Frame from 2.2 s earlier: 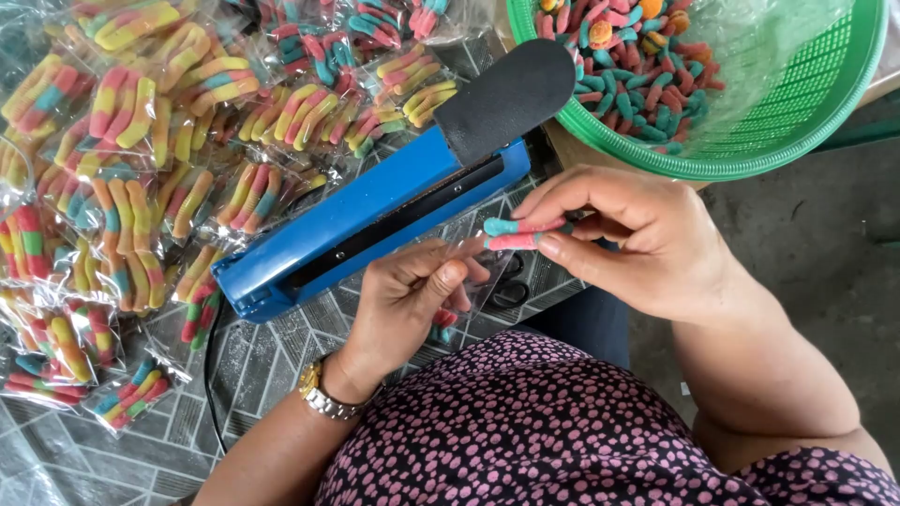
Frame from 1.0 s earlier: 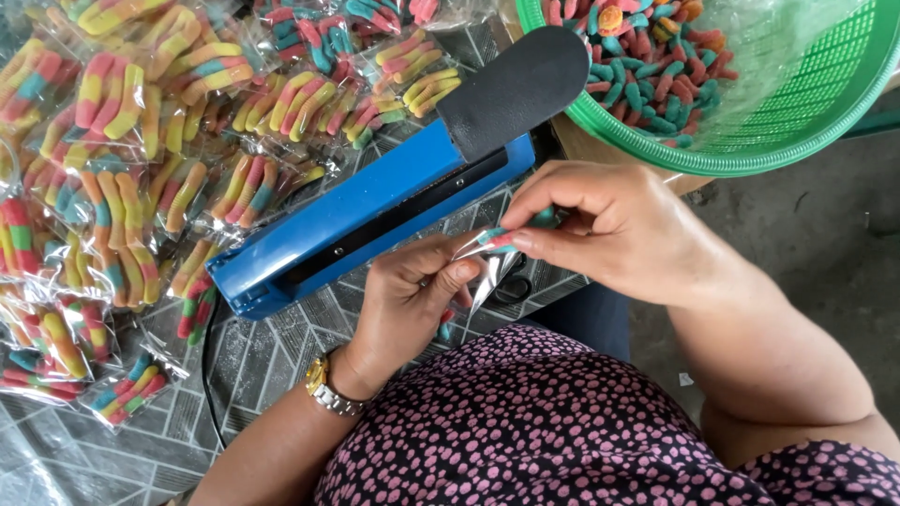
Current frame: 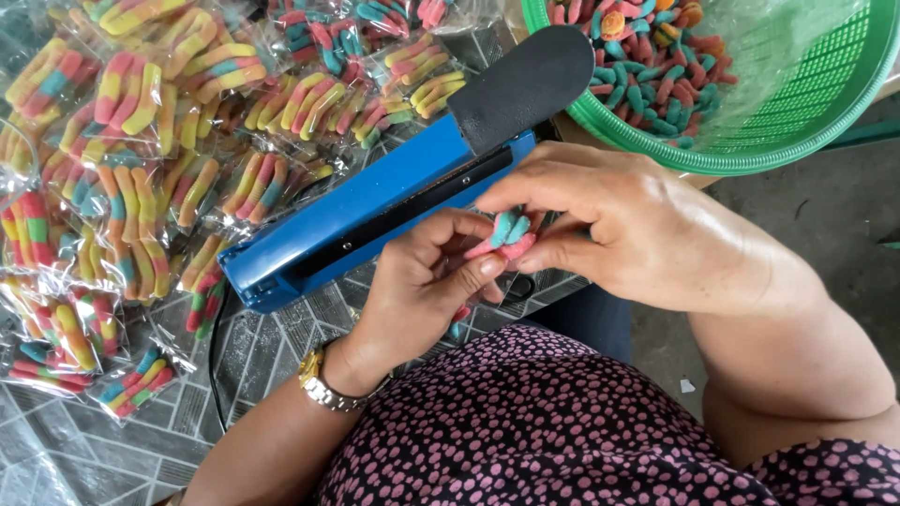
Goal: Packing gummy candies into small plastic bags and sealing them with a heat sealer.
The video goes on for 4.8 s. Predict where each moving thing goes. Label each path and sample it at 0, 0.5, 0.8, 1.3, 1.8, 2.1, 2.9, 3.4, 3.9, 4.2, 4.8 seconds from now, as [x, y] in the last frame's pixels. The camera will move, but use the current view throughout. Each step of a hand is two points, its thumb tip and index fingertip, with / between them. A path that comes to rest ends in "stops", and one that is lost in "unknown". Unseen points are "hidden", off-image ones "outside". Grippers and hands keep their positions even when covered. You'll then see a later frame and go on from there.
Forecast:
clear plastic sleeve with gummies: [467, 301] [463, 305] [462, 304] [466, 298] [467, 293] [463, 308] [480, 293] [437, 284] [409, 289] [411, 277] [400, 272]
bunch of pink and blue gummy worms: [505, 236] [488, 255] [483, 248] [473, 258] [474, 266] [474, 276] [473, 302] [436, 281] [386, 266] [398, 253] [394, 252]
left hand: [499, 266]/[500, 236] [503, 276]/[491, 256] [499, 268]/[494, 251] [497, 264]/[492, 209] [498, 284]/[493, 199] [508, 281]/[488, 189] [495, 330]/[491, 306] [463, 293]/[458, 286] [409, 269]/[410, 282] [419, 271]/[431, 277] [416, 282]/[403, 311]
right hand: [522, 259]/[480, 204] [498, 266]/[500, 247] [495, 269]/[482, 220] [493, 237]/[470, 237] [494, 250]/[503, 264] [477, 253]/[487, 266] [507, 302]/[506, 222] [440, 235]/[425, 214] [414, 326]/[351, 244] [400, 247]/[358, 180] [376, 356]/[372, 311]

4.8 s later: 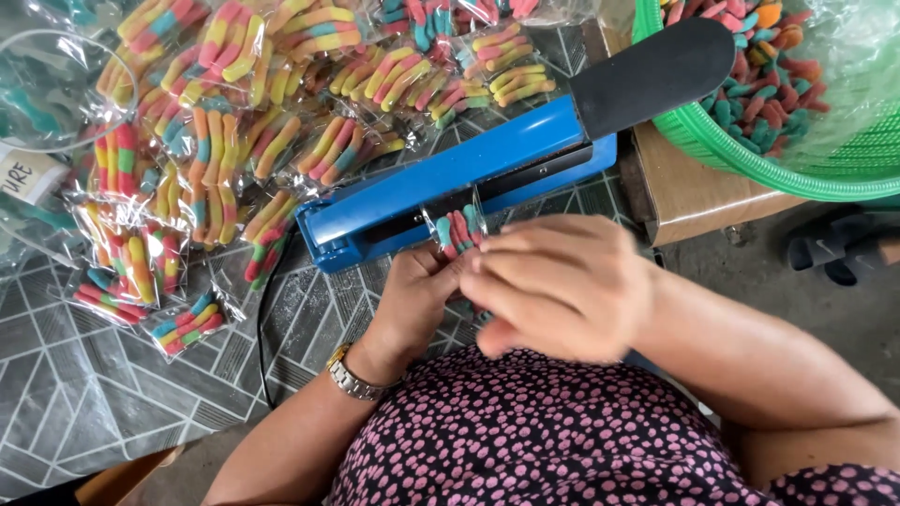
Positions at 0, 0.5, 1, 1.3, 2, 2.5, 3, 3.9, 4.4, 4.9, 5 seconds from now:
left hand: [475, 263]/[459, 289] [476, 254]/[492, 256] [478, 254]/[494, 252] [483, 261]/[496, 257] [490, 266]/[498, 258] [490, 265]/[498, 255] [486, 262]/[496, 254] [488, 263]/[497, 258] [482, 260]/[496, 250] [481, 251]/[474, 268] [481, 253]/[467, 274]
right hand: [465, 318]/[464, 274] [494, 59]/[498, 39] [504, 76]/[498, 51] [504, 89]/[501, 77] [500, 90]/[507, 93] [501, 92]/[504, 95] [498, 93]/[500, 95] [502, 89]/[505, 84] [537, 52]/[563, 66] [505, 211]/[467, 180] [497, 221]/[455, 185]

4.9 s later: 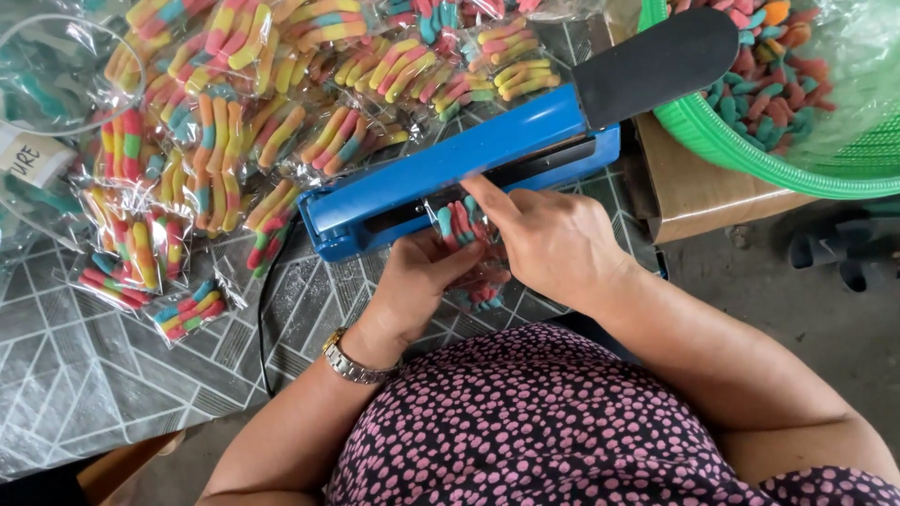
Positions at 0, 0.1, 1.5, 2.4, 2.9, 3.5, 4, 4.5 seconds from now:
clear plastic sleeve with gummies: [471, 253] [472, 253] [469, 253] [481, 268] [465, 276] [499, 280] stops
bunch of pink and blue gummy worms: [461, 222] [462, 225] [459, 227] [484, 254] [478, 241] [517, 245] stops
black-handled scissors: hidden hidden hidden [542, 273] [595, 286] [564, 307] [576, 307] [565, 301]
left hand: [482, 244]/[475, 262] [483, 246]/[468, 267] [485, 247]/[480, 260] [477, 298]/[501, 248] [458, 309]/[492, 228] [489, 322]/[534, 229] [490, 315]/[534, 225] [496, 317]/[541, 228]
right hand: [507, 204]/[470, 172] [499, 214]/[458, 177] [458, 208]/[454, 202] [575, 273]/[553, 241] [610, 321]/[570, 266] [574, 356]/[549, 315] [590, 356]/[552, 315] [568, 352]/[547, 317]

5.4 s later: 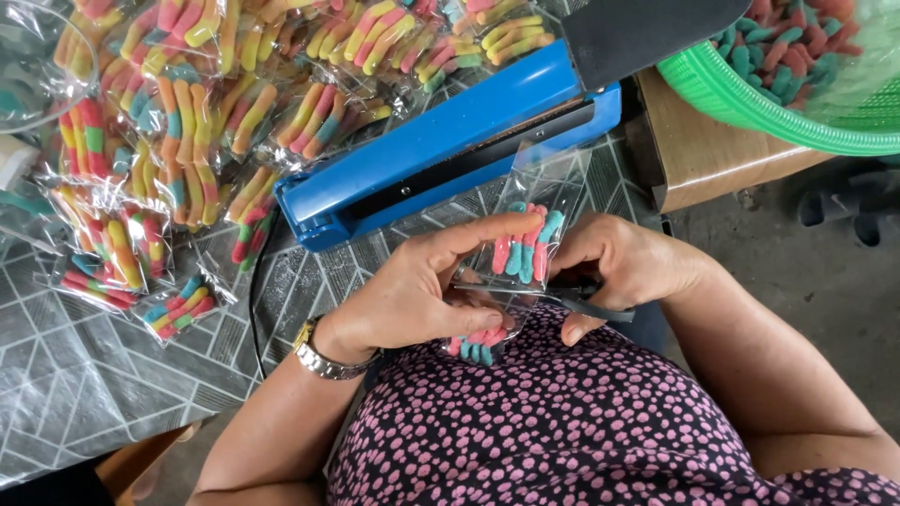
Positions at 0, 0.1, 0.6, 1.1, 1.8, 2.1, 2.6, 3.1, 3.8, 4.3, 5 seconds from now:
clear plastic sleeve with gummies: [506, 277] [506, 276] [493, 256] hidden hidden hidden hidden hidden hidden hidden hidden
bunch of pink and blue gummy worms: [525, 243] [525, 242] [498, 250] hidden hidden hidden hidden hidden hidden hidden hidden
black-handled scissors: [551, 295] [551, 294] [603, 314] [631, 256] [649, 240] [604, 251] [590, 224] stops
clear plastic sleeve: hidden hidden hidden hidden hidden [495, 256] [515, 263] [460, 210] [525, 252] [565, 242] [551, 240]
left hand: [506, 313]/[538, 220] [506, 313]/[538, 221] [476, 317]/[512, 245] unknown
right hand: [567, 345]/[528, 304] [567, 344]/[526, 303] [630, 369]/[579, 314] [623, 283]/[628, 243] [645, 287]/[661, 237] [606, 280]/[612, 245] [498, 318]/[469, 268] [568, 204]/[579, 195] [542, 234]/[557, 238] [574, 230]/[584, 214] [875, 63]/outside

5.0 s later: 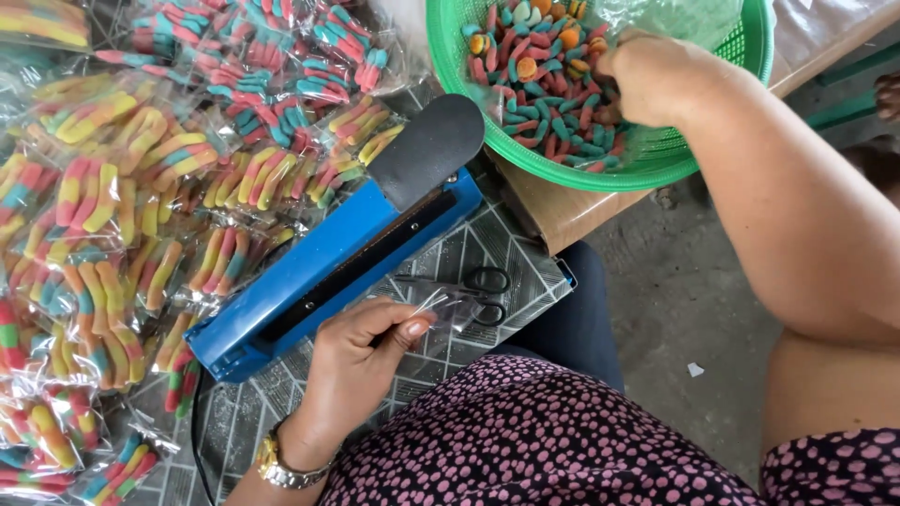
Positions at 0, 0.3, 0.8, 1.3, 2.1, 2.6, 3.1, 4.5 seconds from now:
clear plastic sleeve: [442, 312] [441, 312] [444, 310] [443, 311] [433, 325] [417, 323] [418, 312] [414, 324]
bunch of pink and blue gummy worms: hidden hidden hidden [602, 101] [467, 269] [427, 281] [420, 279] [437, 265]
left hand: [423, 324]/[433, 317] [423, 324]/[432, 317] [428, 325]/[434, 316] [429, 326]/[438, 318] [414, 325]/[428, 310] [403, 327]/[412, 309] [402, 308]/[408, 304] [394, 317]/[414, 325]
right hand: [653, 106]/[596, 66] [662, 106]/[607, 79] [657, 112]/[601, 84] [609, 119]/[594, 111] [475, 267]/[483, 263] [431, 297]/[416, 266] [423, 291]/[418, 272] [442, 281]/[435, 244]

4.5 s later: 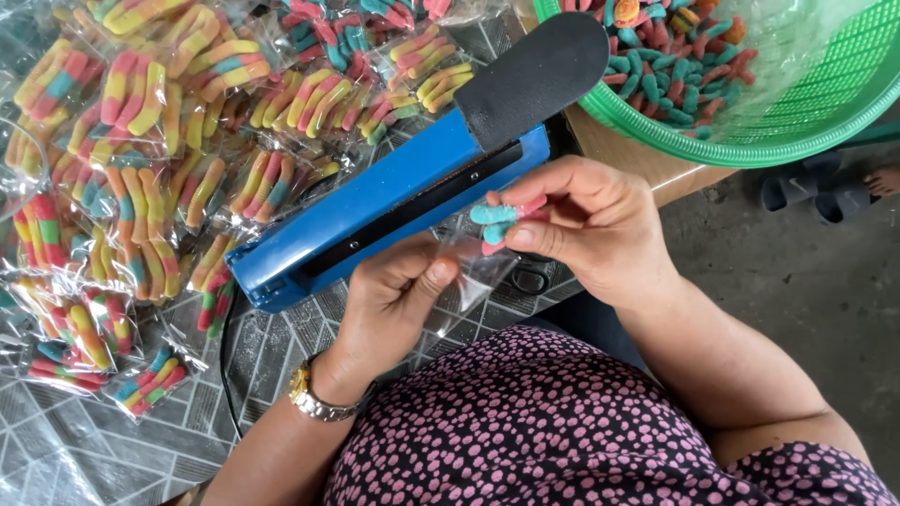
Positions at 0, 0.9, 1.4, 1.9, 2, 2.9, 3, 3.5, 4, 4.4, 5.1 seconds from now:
clear plastic sleeve: [468, 281] [473, 278] [475, 280] [474, 268] [474, 269] [481, 258] [481, 259] [481, 262] [486, 272] [502, 274] [494, 261]
bunch of pink and blue gummy worms: [506, 221] [508, 215] [516, 237] [510, 249] [510, 243] [487, 248] [487, 247] [484, 260] [487, 271] [496, 277] [491, 258]
left hand: [451, 271]/[465, 282] [459, 269]/[471, 273] [462, 270]/[468, 288] [470, 272]/[470, 285] [475, 275]/[463, 294] [504, 277]/[509, 247] [507, 274]/[509, 248] [508, 297]/[486, 207] [508, 294]/[488, 201] [505, 316]/[512, 276] [492, 287]/[502, 241]
right hand: [511, 239]/[507, 197] [512, 232]/[512, 198] [516, 251]/[504, 224] [515, 263]/[497, 240] [511, 257]/[494, 230] [495, 246]/[484, 233] [487, 237]/[484, 232] [492, 256]/[490, 232] [503, 257]/[514, 270] [587, 182]/[586, 183] [735, 36]/[735, 33]

